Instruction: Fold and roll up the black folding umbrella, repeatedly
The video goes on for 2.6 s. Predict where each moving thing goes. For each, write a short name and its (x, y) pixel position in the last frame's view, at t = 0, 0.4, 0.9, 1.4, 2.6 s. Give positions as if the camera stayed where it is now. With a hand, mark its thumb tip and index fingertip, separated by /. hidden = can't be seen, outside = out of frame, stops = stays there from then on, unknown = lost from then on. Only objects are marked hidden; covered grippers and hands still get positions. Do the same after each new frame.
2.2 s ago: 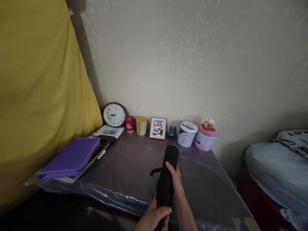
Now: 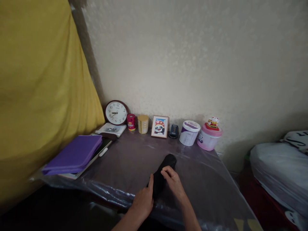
right hand: (163, 170)/(163, 173) (161, 168)/(161, 173) (160, 168)/(160, 173) (159, 169)/(156, 172) (171, 169)/(169, 164)

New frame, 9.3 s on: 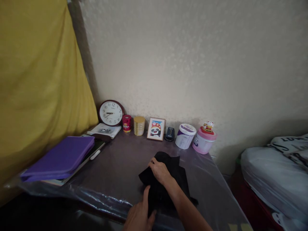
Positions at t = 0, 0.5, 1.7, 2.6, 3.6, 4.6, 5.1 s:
right hand: (152, 166)/(149, 167) (158, 184)/(154, 182) (163, 153)/(162, 154) (161, 153)/(162, 154) unknown

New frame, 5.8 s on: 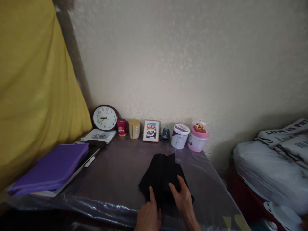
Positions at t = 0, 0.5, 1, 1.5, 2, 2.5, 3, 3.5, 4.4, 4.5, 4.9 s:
left hand: (156, 209)/(150, 188) (157, 211)/(158, 209) unknown
right hand: (171, 182)/(173, 176) (150, 183)/(151, 173) (148, 184)/(144, 183) (153, 178)/(148, 179) (153, 168)/(150, 169) (166, 154)/(167, 150) (182, 180)/(182, 178) unknown

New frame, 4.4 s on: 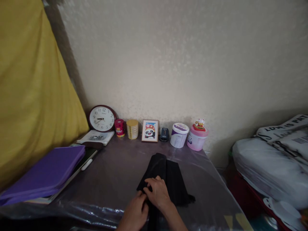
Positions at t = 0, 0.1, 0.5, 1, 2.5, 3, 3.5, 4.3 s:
left hand: (146, 202)/(152, 197) (142, 191)/(149, 194) (163, 174)/(168, 174) (154, 162)/(156, 157) (157, 205)/(153, 184) (156, 205)/(152, 185) (157, 205)/(152, 185) (155, 205)/(151, 191)
right hand: (147, 187)/(144, 183) (146, 189)/(144, 189) (148, 193)/(143, 188) (147, 192)/(145, 196) (184, 177)/(183, 174) (183, 176)/(181, 174) (176, 179)/(176, 173) (150, 176)/(151, 166)

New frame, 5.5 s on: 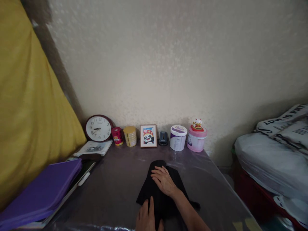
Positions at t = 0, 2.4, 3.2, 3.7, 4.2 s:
left hand: (155, 222)/(151, 198) (155, 216)/(153, 209) (157, 217)/(152, 206) unknown

